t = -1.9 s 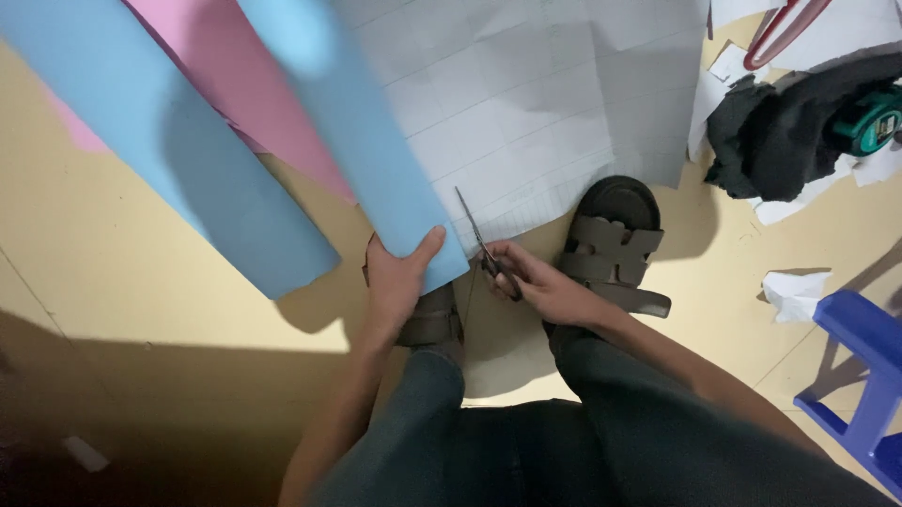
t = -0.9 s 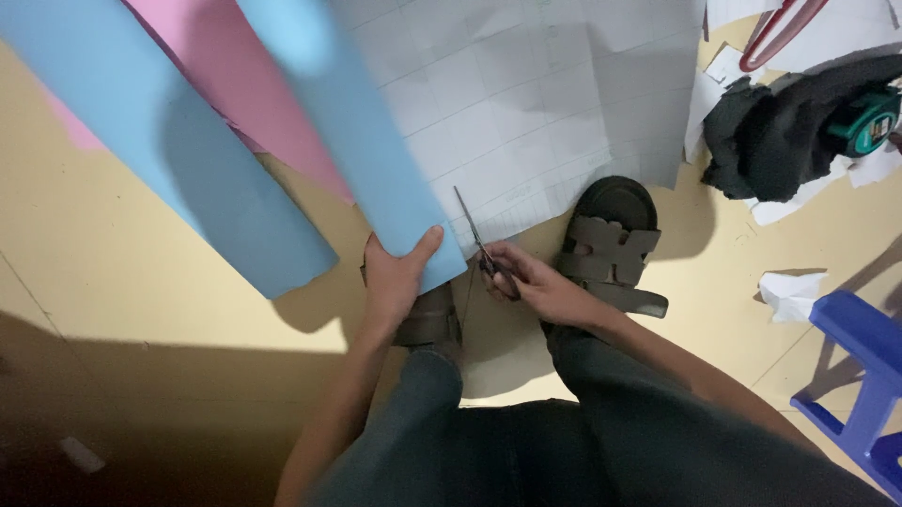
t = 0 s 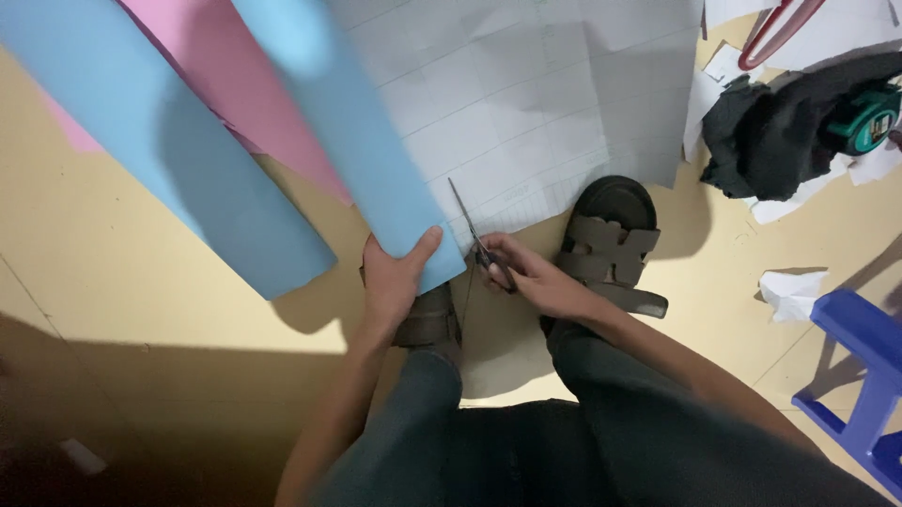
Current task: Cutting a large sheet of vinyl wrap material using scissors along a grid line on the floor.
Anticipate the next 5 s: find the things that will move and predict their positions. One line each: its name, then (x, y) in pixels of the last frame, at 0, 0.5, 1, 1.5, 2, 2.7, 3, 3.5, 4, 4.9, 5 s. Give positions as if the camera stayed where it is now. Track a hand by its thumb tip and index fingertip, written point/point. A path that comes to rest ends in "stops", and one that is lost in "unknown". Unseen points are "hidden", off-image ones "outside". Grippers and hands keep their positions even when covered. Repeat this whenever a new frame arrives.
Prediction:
black-handled scissors: (479, 245) (477, 242) (483, 251) (478, 242) (477, 239) (477, 238) (480, 241) (478, 238) (475, 234) (472, 226) (473, 226)
right hand: (491, 264)/(471, 252) (487, 262)/(468, 251) (492, 272)/(473, 260) (488, 262)/(469, 254) (488, 257)/(471, 249) (487, 258)/(468, 247) (491, 261)/(470, 249) (487, 261)/(469, 250) (484, 251)/(466, 240) stops

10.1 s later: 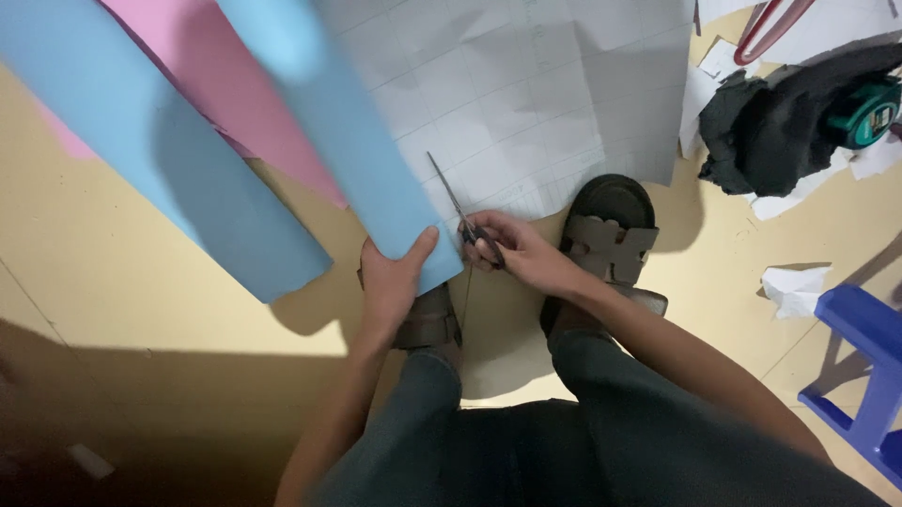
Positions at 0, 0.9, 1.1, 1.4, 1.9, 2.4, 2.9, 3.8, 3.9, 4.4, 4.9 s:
left hand: (435, 221)/(400, 213) (440, 220)/(400, 211) (436, 224)/(396, 216) (437, 226)/(398, 219) (438, 223)/(400, 218) (435, 222)/(399, 213) (444, 244)/(406, 235) (450, 245)/(415, 234) (451, 245)/(415, 234) (435, 191)/(343, 149) (409, 191)/(366, 166)
right hand: (475, 241)/(459, 232) (470, 236)/(453, 226) (469, 232)/(454, 220) (467, 231)/(452, 221) (464, 220)/(451, 213) (478, 237)/(464, 230) (478, 246)/(461, 236) (481, 239)/(465, 232) (480, 239)/(465, 231) (473, 240)/(463, 230) (487, 240)/(470, 232)

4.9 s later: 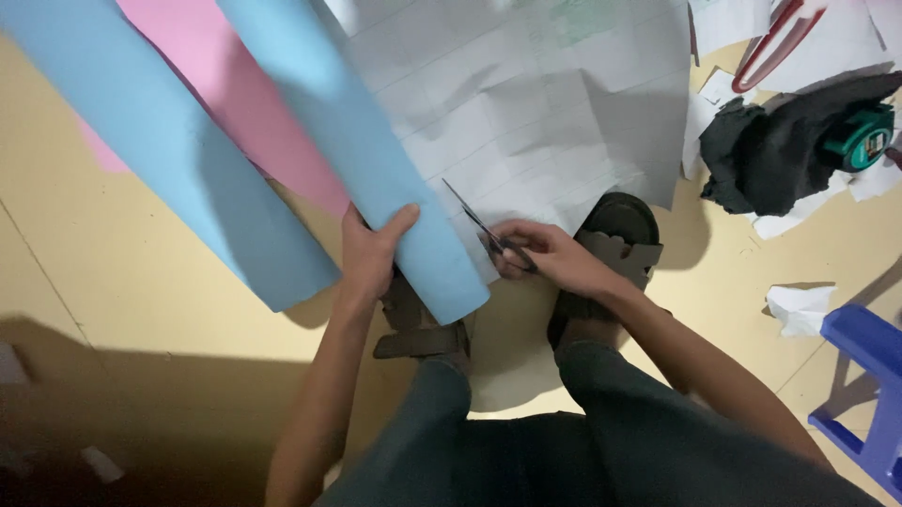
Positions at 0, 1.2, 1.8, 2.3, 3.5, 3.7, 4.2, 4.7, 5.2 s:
black-handled scissors: (489, 234) (488, 243) (485, 241) (483, 236) (476, 228) (473, 220) stops
left hand: (425, 202)/(385, 178) (423, 213)/(395, 196) (424, 213)/(392, 193) (424, 213)/(394, 196) (421, 206)/(393, 194) (418, 198)/(382, 180) (418, 197)/(372, 178) (416, 198)/(378, 178) (415, 197)/(381, 182)
right hand: (498, 249)/(482, 242) (499, 256)/(480, 249) (495, 255)/(478, 251) (492, 251)/(475, 244) (487, 240)/(467, 227) (485, 238)/(468, 224) stops

